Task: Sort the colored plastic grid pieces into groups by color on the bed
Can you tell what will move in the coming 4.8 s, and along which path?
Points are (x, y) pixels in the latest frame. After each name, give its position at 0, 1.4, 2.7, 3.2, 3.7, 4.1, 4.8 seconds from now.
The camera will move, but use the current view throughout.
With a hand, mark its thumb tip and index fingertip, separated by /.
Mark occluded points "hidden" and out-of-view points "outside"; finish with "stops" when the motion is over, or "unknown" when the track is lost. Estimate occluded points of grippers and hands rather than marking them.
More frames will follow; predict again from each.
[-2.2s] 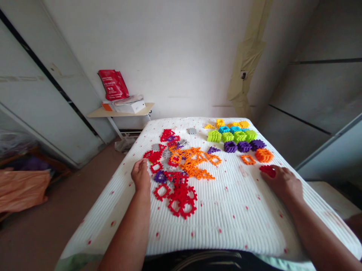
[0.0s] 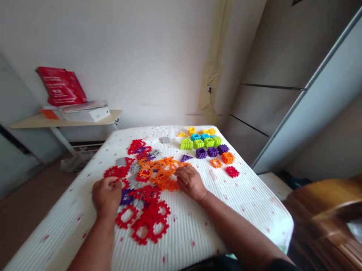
solid red square piece: (120, 173) (132, 171) (212, 164) (233, 171) stops
left hand: (120, 181)/(118, 181) (127, 176)/(123, 172) (148, 171)/(146, 170) (117, 173)/(115, 172) (116, 176)/(117, 176) (125, 178)/(129, 176) (126, 176)/(124, 173)
right hand: (180, 176)/(175, 176) (220, 173)/(226, 170) (214, 170)/(213, 159) (235, 174)/(231, 168) (234, 175)/(232, 171) (231, 171)/(230, 169) (180, 191)/(179, 195)

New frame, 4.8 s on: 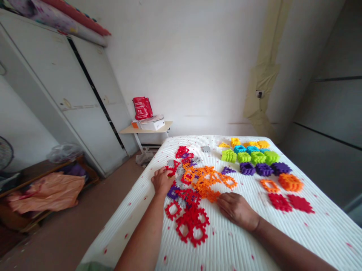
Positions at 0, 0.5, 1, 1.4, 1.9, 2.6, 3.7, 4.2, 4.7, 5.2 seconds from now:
solid red square piece: hidden hidden hidden (194, 180) (213, 184) (220, 188) (298, 201) (300, 200) stops
left hand: (174, 175)/(173, 173) (173, 175)/(172, 176) (168, 172)/(169, 173) (190, 183)/(188, 181) (211, 190)/(207, 178) (214, 195)/(208, 181) (214, 194)/(212, 190) (199, 170)/(200, 169) (187, 149)/(183, 145) (192, 154)/(189, 151)
right hand: (220, 204)/(220, 208) (220, 203)/(223, 208) (222, 200)/(225, 205) (228, 194)/(227, 195) (220, 202)/(222, 182) (226, 200)/(224, 184) (308, 208)/(304, 205) (293, 200)/(289, 195) (230, 191)/(225, 182) (216, 180)/(218, 172)

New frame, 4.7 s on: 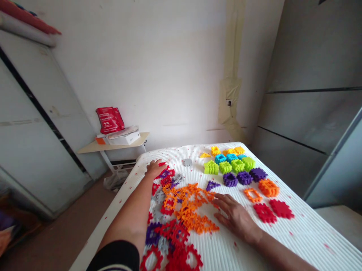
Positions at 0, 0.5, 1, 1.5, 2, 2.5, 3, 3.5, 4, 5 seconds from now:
pile of mixed-color grid pieces: (176, 213) (177, 210) (178, 223) (177, 230) (178, 234) (181, 222) (179, 224) (184, 235) (181, 232) (181, 232)
left hand: (166, 166)/(161, 162) (173, 171)/(169, 167) (169, 185)/(170, 184) (160, 193)/(169, 183) (161, 201)/(168, 186) (182, 182)/(179, 175) (180, 181)/(179, 178) (189, 204)/(190, 194) (135, 214)/(138, 207) (131, 211)/(135, 204)
right hand: (218, 213)/(212, 202) (202, 200)/(202, 189) (200, 212)/(198, 201) (206, 221)/(203, 209) (207, 221)/(204, 210) (206, 220)/(203, 211) (205, 220)/(203, 210) (205, 222)/(204, 213) (210, 215)/(209, 218) (189, 196)/(185, 195)

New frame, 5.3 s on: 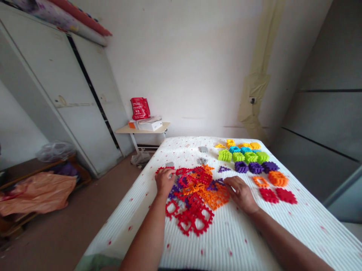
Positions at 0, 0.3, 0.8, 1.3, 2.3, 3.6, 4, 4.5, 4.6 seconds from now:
red square grid piece: hidden hidden hidden (167, 173) (206, 185) (273, 193) stops
left hand: (172, 175)/(175, 173) (176, 178)/(180, 172) (176, 177)/(178, 176) (169, 171)/(171, 169) (204, 192)/(202, 194) (195, 185)/(194, 185) (197, 187)/(197, 188) (207, 200)/(210, 200) (207, 201)/(211, 200)
right hand: (227, 185)/(223, 184) (235, 191)/(229, 191) (228, 194)/(224, 196) (228, 194)/(224, 195) (209, 199)/(207, 186) (274, 198)/(266, 191) (273, 199)/(265, 191) (235, 193)/(233, 196) (233, 194)/(231, 198)

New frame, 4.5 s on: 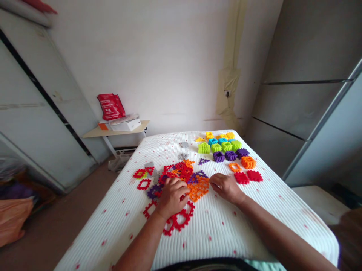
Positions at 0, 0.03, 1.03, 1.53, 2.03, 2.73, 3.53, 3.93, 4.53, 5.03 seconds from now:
orange square frame piece: hidden hidden hidden hidden hidden hidden (190, 173) (192, 173) (235, 164) (235, 166)
pile of mixed-color grid pieces: (176, 190) (176, 190) (176, 189) (174, 188) (173, 183) (174, 183) (169, 182) stops
left hand: (187, 194)/(190, 193) (187, 196)/(190, 194) (177, 182)/(183, 181) (175, 219)/(174, 190) (169, 193)/(169, 179) (159, 187)/(162, 183) (187, 176)/(185, 177) (191, 178)/(188, 180) (192, 179)/(191, 181) (192, 179)/(191, 181)
right hand: (213, 183)/(211, 186) (211, 184)/(209, 187) (200, 190)/(201, 194) (188, 215)/(187, 202) (187, 195)/(188, 191) (190, 187)/(192, 191) (192, 183)/(195, 171) (193, 182)/(194, 169) (233, 167)/(238, 164) (236, 169)/(239, 169)

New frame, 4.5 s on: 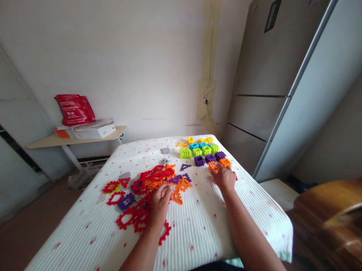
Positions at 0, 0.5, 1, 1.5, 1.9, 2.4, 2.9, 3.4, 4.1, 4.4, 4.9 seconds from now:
orange triangle piece: hidden hidden hidden hidden hidden hidden (182, 183) (187, 178) (197, 176) stops
left hand: (173, 186)/(173, 189) (173, 187)/(173, 189) (159, 186)/(160, 184) (160, 191)/(159, 187) (153, 188)/(152, 182) (151, 185)/(150, 187) (167, 188)/(168, 189) (172, 188)/(173, 186) (168, 188)/(171, 188) (169, 189)/(171, 190) (172, 190)/(174, 192)
right hand: (213, 170)/(217, 167) (215, 171)/(218, 171) (212, 168)/(213, 166) (183, 188)/(184, 189) (182, 190)/(184, 191) (182, 189)/(185, 191) (184, 183)/(182, 181) (192, 177)/(190, 180) (204, 176)/(202, 179) (201, 176)/(198, 177) (191, 184)/(190, 186)

